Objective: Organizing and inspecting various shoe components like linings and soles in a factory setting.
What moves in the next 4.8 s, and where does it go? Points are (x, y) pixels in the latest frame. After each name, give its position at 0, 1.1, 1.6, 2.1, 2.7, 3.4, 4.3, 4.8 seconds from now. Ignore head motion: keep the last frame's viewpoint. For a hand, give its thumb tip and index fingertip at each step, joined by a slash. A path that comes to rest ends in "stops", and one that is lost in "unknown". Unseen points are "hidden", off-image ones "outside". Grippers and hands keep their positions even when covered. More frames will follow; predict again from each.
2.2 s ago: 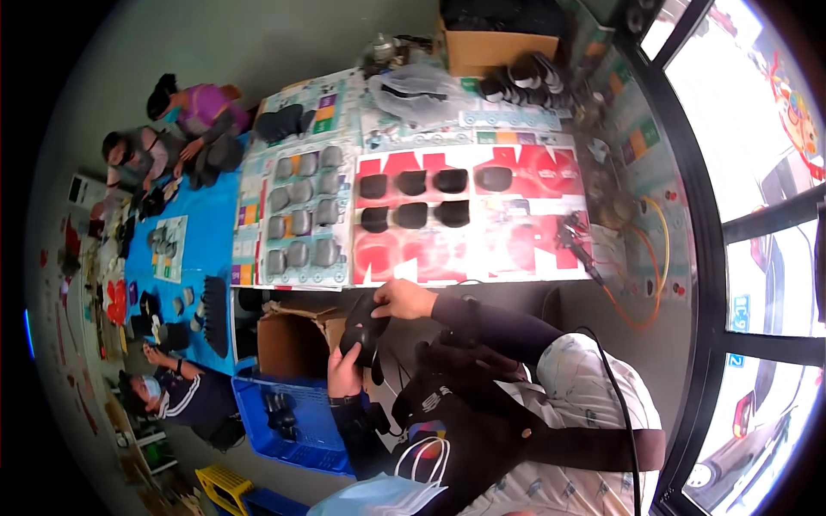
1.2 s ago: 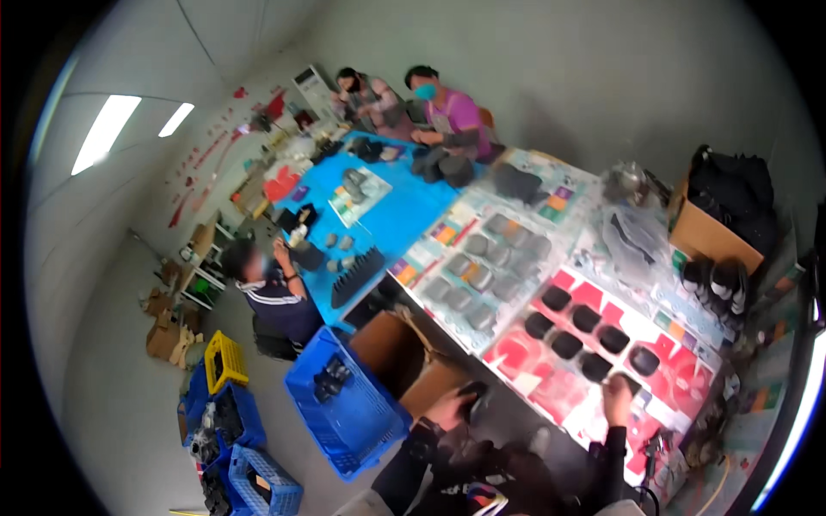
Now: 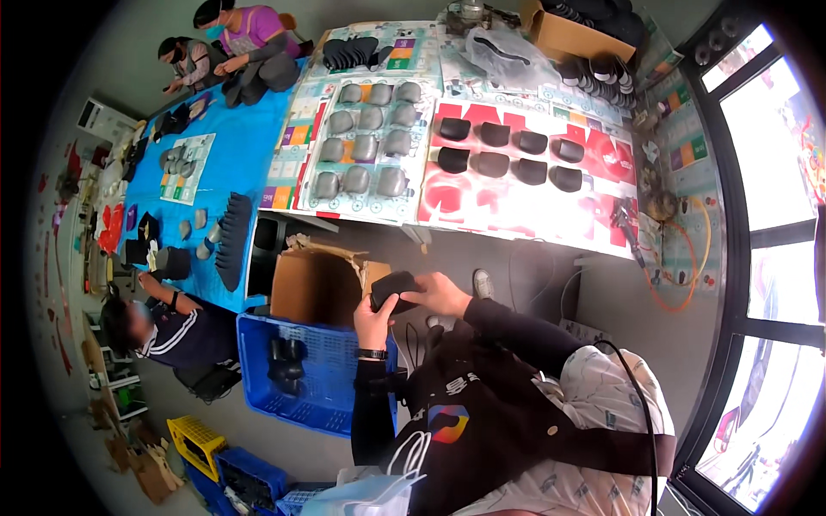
black toe cap: (401, 286) (442, 203) stops
black toe cap: (385, 297) (369, 326) (405, 284) (483, 204) (490, 198) stops
left hand: (389, 292)/(388, 291) (357, 327)/(359, 319) (392, 291)/(396, 284) (381, 308)/(380, 302) (336, 397)/(339, 401) (302, 350)/(296, 347) (331, 353)/(314, 355) (345, 371)/(339, 369)
right hand: (406, 294)/(419, 290) (448, 201)/(457, 200) (436, 235)/(442, 232) (485, 200)/(494, 206) (508, 225)/(507, 221) (475, 275)/(481, 273) (470, 287)/(473, 288) (453, 300)/(456, 299)

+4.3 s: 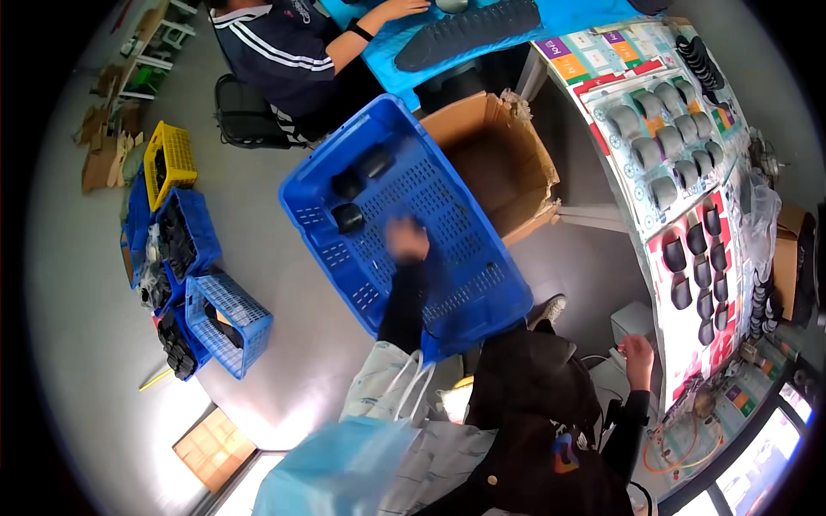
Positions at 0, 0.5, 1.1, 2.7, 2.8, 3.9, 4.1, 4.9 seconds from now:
black toe cap: hidden hidden (645, 333) (685, 318) stops
black toe cap: hidden (411, 257) (627, 316) (687, 355) (681, 349) (690, 358) stops
left hand: (424, 227)/(405, 211) (422, 258)/(414, 249) (619, 311)/(618, 307) (527, 313)/(523, 307) (513, 318)/(509, 312) (396, 380)/(401, 378) (387, 374)/(391, 368) unknown
right hand: (628, 336)/(625, 338) (613, 334)/(612, 333) (654, 346)/(660, 336) (681, 347)/(684, 353) (679, 349)/(684, 357) (564, 297)/(567, 306) (567, 286)/(568, 295) outside

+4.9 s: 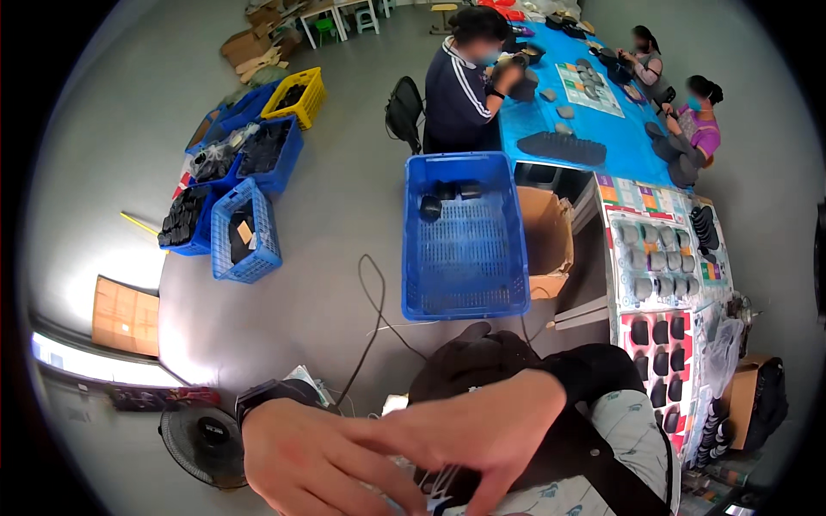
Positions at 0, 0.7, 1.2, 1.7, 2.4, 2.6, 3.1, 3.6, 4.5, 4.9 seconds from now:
left hand: outside outside outside (422, 296)/(417, 275) (395, 334)/(394, 328) (386, 345)/(387, 344) (381, 345)/(384, 348) (371, 354)/(373, 357) (415, 331)/(412, 305) (420, 329)/(417, 306)
right hand: outside/(338, 470) (629, 470)/(615, 466) unknown

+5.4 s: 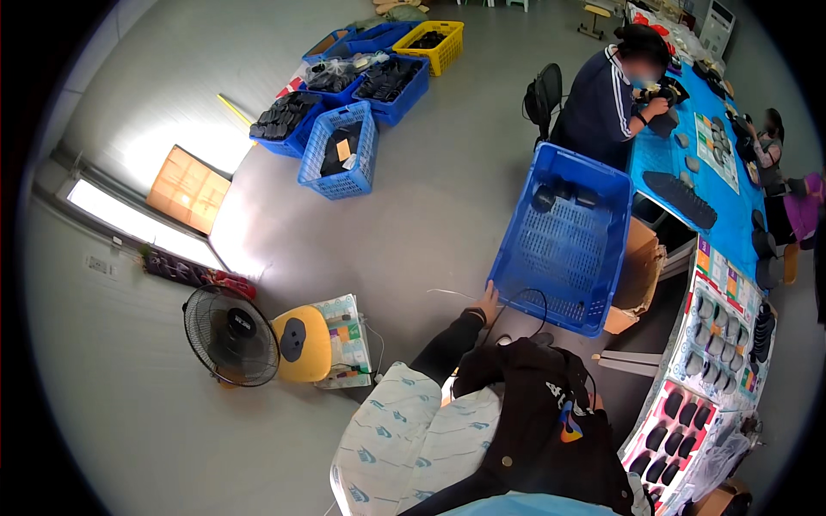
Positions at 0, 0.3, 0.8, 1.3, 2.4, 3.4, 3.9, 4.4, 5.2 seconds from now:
large blue plastic crate: (563, 239) (563, 239) (563, 239) (563, 239) (577, 237) (583, 230) stops
left hand: (490, 311)/(496, 286) (488, 314)/(494, 285) (487, 315)/(494, 286) (491, 316)/(495, 288) (486, 276)/(482, 271) (396, 203)/(395, 207) (439, 267)/(437, 281) (448, 315)/(448, 315) (470, 333)/(469, 339)
right hand: (580, 393)/(578, 397) (579, 391)/(578, 396) (578, 392)/(576, 398) (579, 396)/(577, 402) (598, 303)/(605, 306) (620, 296)/(628, 285) (620, 328)/(615, 325) (566, 399)/(569, 400) (576, 388)/(577, 391)

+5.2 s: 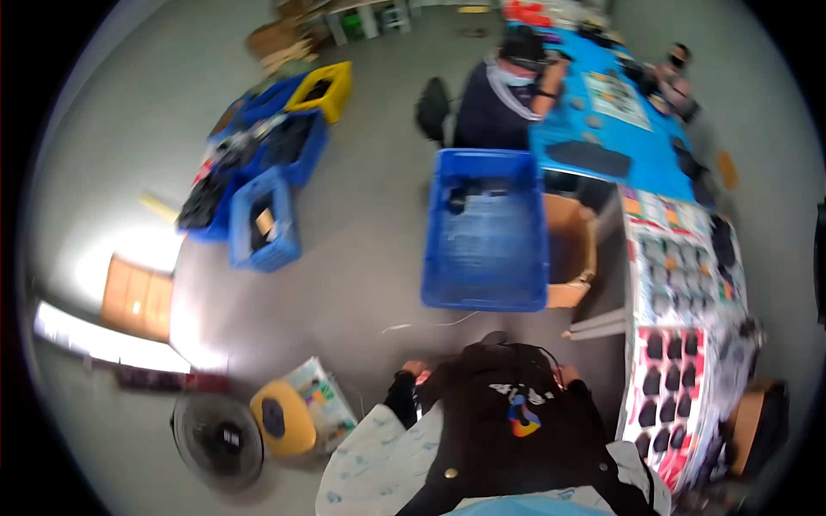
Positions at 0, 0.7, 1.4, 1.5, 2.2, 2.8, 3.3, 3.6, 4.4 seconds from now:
left hand: (416, 365)/(417, 371) (411, 363)/(415, 368) (392, 345)/(396, 352) (398, 344)/(402, 352) (398, 350)/(396, 355) (338, 291)/(343, 279) (291, 182)/(250, 171) (246, 146)/(232, 145) (389, 337)/(395, 338)
right hand: (537, 375)/(540, 377) (533, 390)/(534, 388) (527, 323)/(531, 291) (531, 315)/(537, 282) (541, 298)/(553, 263) (474, 250)/(480, 189) (434, 315)/(410, 270) (488, 418)/(506, 368) (532, 325)/(536, 317)

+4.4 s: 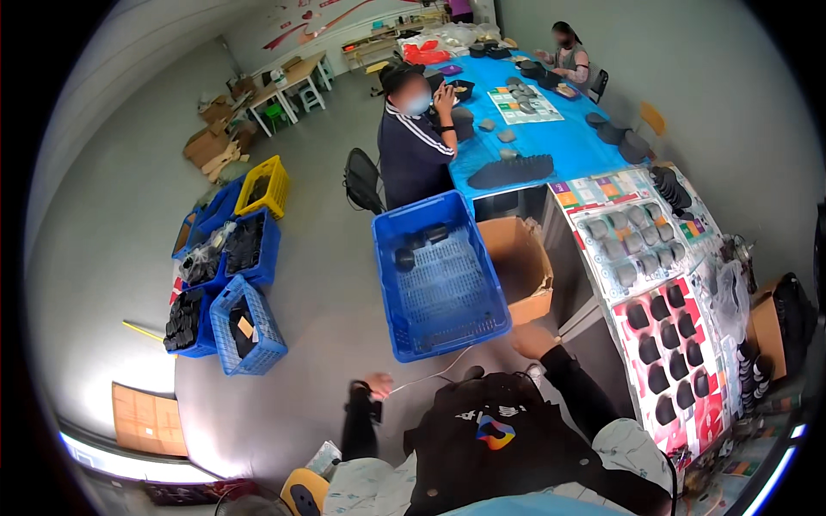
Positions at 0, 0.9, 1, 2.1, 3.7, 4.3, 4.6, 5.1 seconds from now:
left hand: (388, 388)/(395, 388) (420, 398)/(425, 406) (424, 394)/(429, 402) (385, 324)/(352, 323) (378, 373)/(381, 371) (419, 410)/(417, 412) (414, 414)/(415, 416) (411, 405)/(410, 411)
right hand: (512, 339)/(515, 330) (537, 389)/(541, 386) (542, 384)/(546, 381) (528, 273)/(540, 258) (509, 327)/(509, 316) (545, 393)/(549, 388) (537, 387)/(543, 385) (530, 383)/(535, 377)

